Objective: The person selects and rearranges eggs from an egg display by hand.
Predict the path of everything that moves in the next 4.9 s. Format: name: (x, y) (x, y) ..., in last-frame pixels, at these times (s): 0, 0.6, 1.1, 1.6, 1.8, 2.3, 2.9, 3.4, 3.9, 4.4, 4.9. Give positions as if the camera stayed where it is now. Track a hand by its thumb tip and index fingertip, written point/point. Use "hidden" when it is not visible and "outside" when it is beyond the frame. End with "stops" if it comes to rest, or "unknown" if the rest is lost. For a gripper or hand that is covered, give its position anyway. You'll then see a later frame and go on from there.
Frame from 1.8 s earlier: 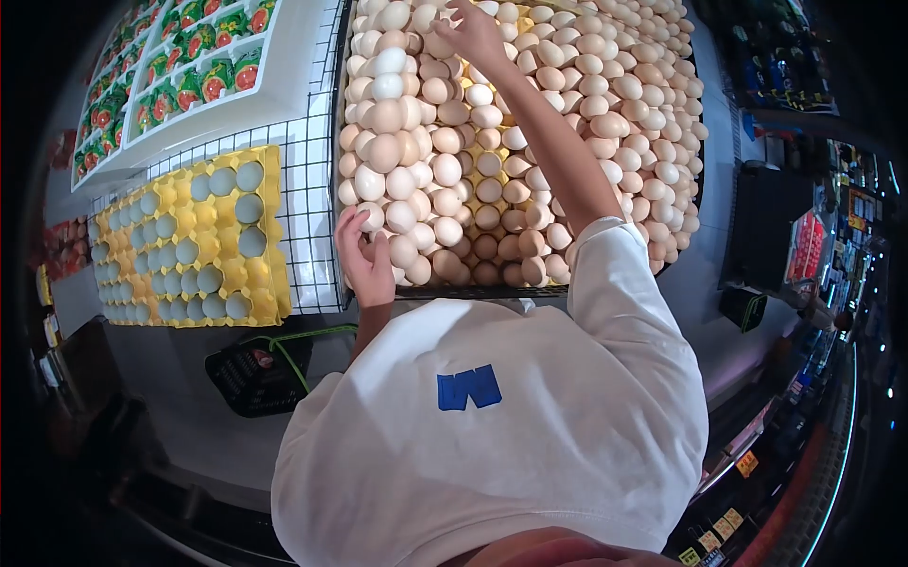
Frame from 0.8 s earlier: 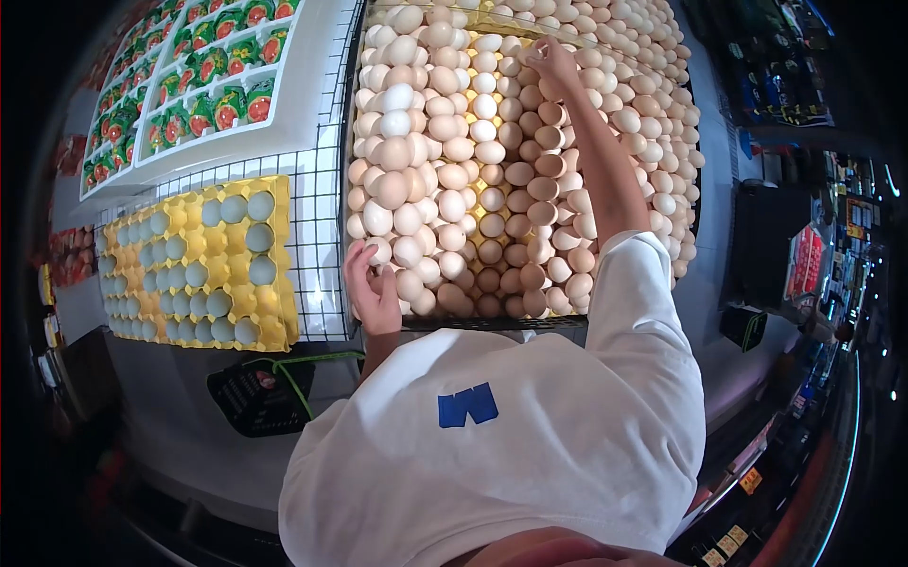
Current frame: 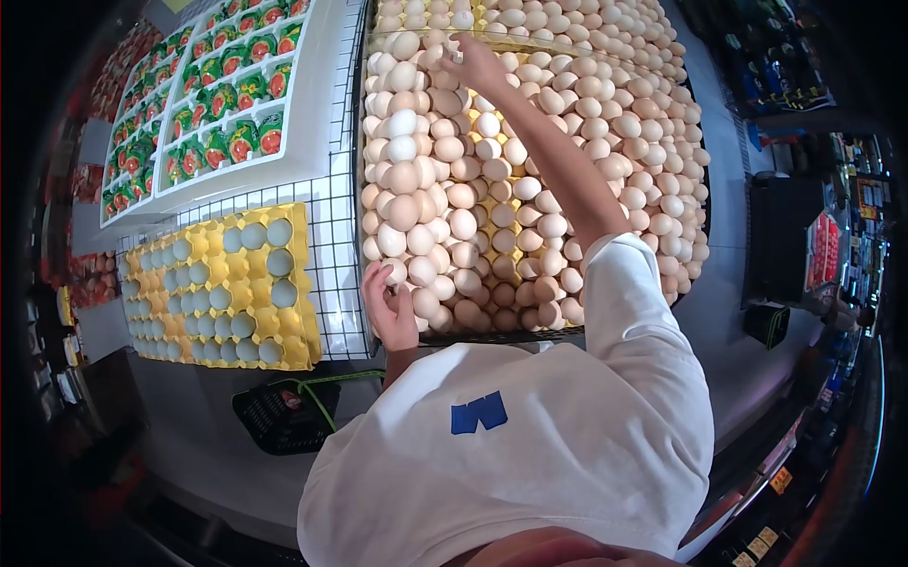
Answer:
cream egg: (451, 54) (506, 47) (526, 54) (525, 52) (503, 48) (438, 40) (450, 43) (450, 43) hidden hidden hidden
right hand: (435, 62)/(449, 40) (496, 49)/(509, 33) (522, 55)/(530, 45) (525, 48)/(525, 44) (494, 51)/(495, 42) (431, 50)/(437, 25) (537, 66)/(547, 51) (498, 52)/(503, 39) (429, 63)/(435, 57) (408, 207)/(398, 194) (427, 219)/(411, 199)

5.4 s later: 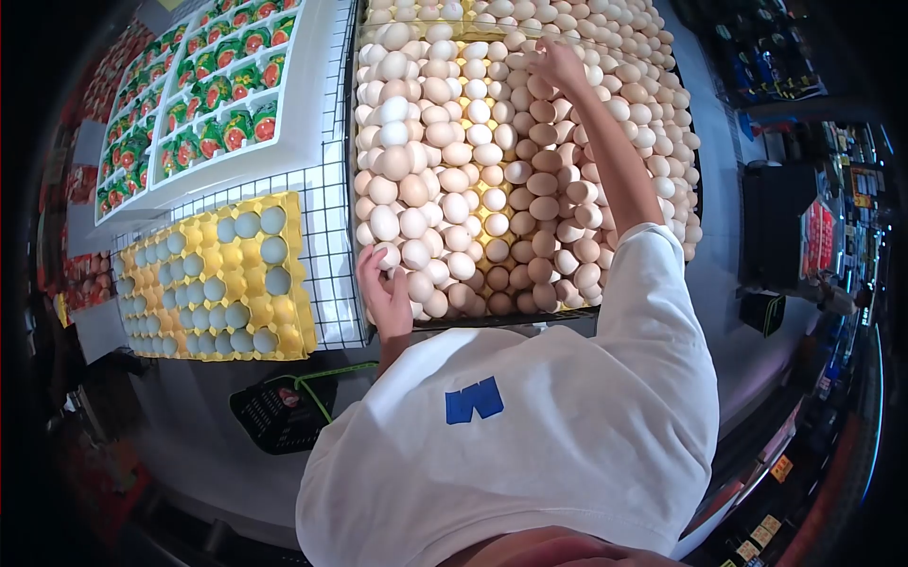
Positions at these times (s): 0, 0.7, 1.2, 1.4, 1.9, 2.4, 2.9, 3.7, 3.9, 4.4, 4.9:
beige egg: (394, 163) (394, 163) (393, 161) (390, 163) (492, 191) (546, 215) (512, 244) (499, 281) (497, 281) (479, 278) hidden
right hand: (528, 64)/(538, 46) (434, 129)/(430, 117) (388, 175)/(401, 149) (386, 176)/(398, 149) (493, 204)/(492, 172) (551, 232)/(547, 203) (519, 260)/(512, 229) (509, 308)/(511, 294) (511, 309)/(508, 291) (489, 303)/(489, 287) (456, 305)/(469, 279)

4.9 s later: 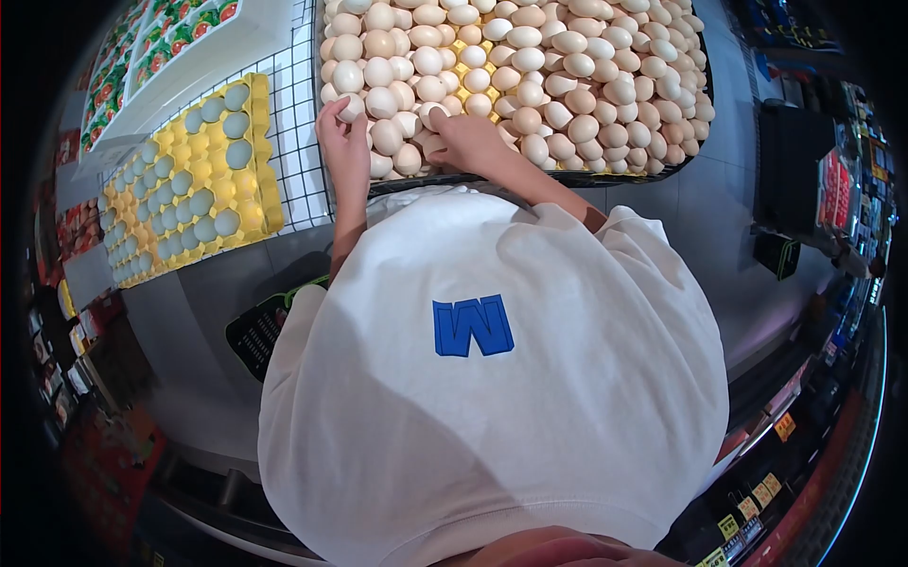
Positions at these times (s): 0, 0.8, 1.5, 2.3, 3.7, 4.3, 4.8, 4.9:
tan egg: (436, 146) (451, 136) (452, 137) (434, 116) (426, 136) hidden hidden hidden
right hand: (430, 159)/(442, 128) (458, 156)/(458, 133) (455, 160)/(477, 142) (428, 128)/(440, 103) (432, 149)/(432, 145) (376, 155)/(383, 126) (471, 115)/(471, 93) (480, 113)/(477, 93)

